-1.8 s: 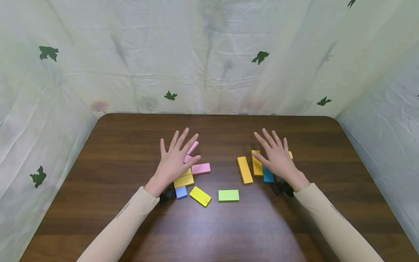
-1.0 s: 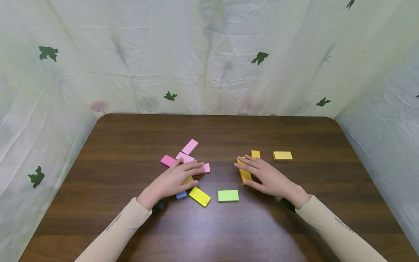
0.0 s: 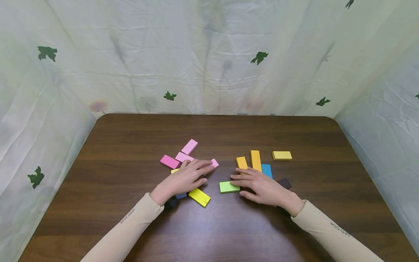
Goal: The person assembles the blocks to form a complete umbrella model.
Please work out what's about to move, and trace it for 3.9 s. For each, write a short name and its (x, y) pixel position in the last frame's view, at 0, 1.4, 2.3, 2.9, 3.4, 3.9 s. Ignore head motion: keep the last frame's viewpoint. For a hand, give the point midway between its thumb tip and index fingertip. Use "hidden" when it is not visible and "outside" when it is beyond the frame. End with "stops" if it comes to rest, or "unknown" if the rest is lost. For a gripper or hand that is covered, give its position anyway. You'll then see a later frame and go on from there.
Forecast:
light pink block: (211, 165) (218, 162) (221, 158) (224, 158) stops
light green block: (229, 187) (230, 180) (230, 178) (226, 178) stops
left hand: (204, 174) (203, 169) (210, 168) stops
right hand: (229, 189) (229, 185) (224, 185) (221, 185) stops

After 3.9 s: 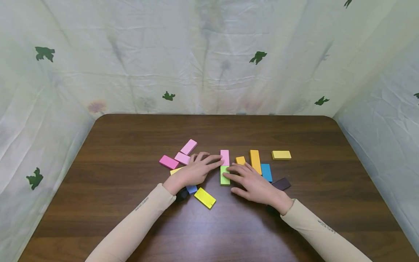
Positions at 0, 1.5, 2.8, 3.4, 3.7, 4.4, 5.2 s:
bright yellow block: (205, 198) (209, 197) (228, 192) (229, 188) stops
left hand: (209, 166) (198, 207) (216, 202) (217, 197) (214, 196) (217, 192) (216, 175)
right hand: (221, 182) (224, 177) (225, 173) (225, 171) unknown

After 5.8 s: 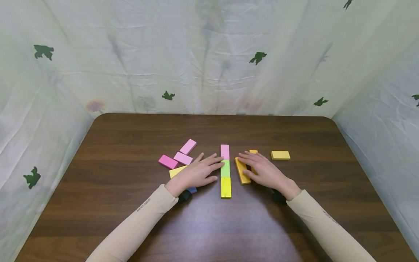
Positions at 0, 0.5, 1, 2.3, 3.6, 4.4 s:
long orange block: (253, 154) (254, 164) (252, 161) (248, 152) (238, 143) (227, 140)
right hand: (234, 166) (244, 164) (242, 162) (242, 156) (235, 144) (224, 141)

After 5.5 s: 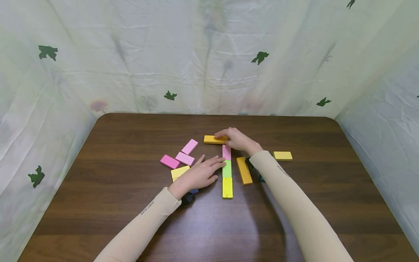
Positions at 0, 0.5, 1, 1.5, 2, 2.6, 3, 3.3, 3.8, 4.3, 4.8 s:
right hand: (215, 138) (213, 140) (215, 140) (215, 140) (216, 138) (231, 144) (236, 153) (236, 157) (236, 164) (234, 168) (234, 164)

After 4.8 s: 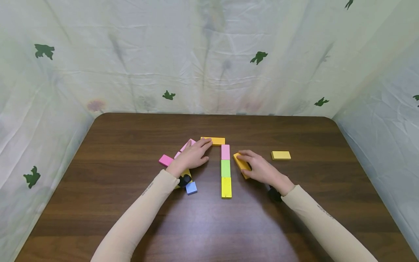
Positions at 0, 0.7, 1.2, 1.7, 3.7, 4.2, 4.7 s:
long orange block: (243, 166) (243, 158) (242, 149) (239, 144) stops
right hand: (233, 164) (235, 157) (236, 149) (233, 144) (230, 142) stops

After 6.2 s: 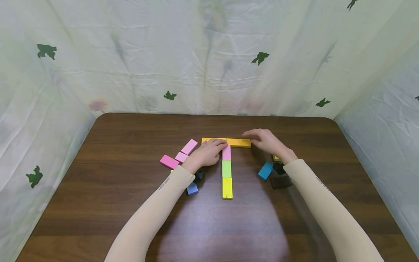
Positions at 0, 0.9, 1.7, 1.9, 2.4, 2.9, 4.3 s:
pale yellow block: (276, 158) (276, 158) (282, 156) (282, 156) (274, 149) (268, 143) (256, 139)
right hand: (241, 138) (264, 149) (271, 156) (271, 155) (264, 147) (258, 141) (249, 139)

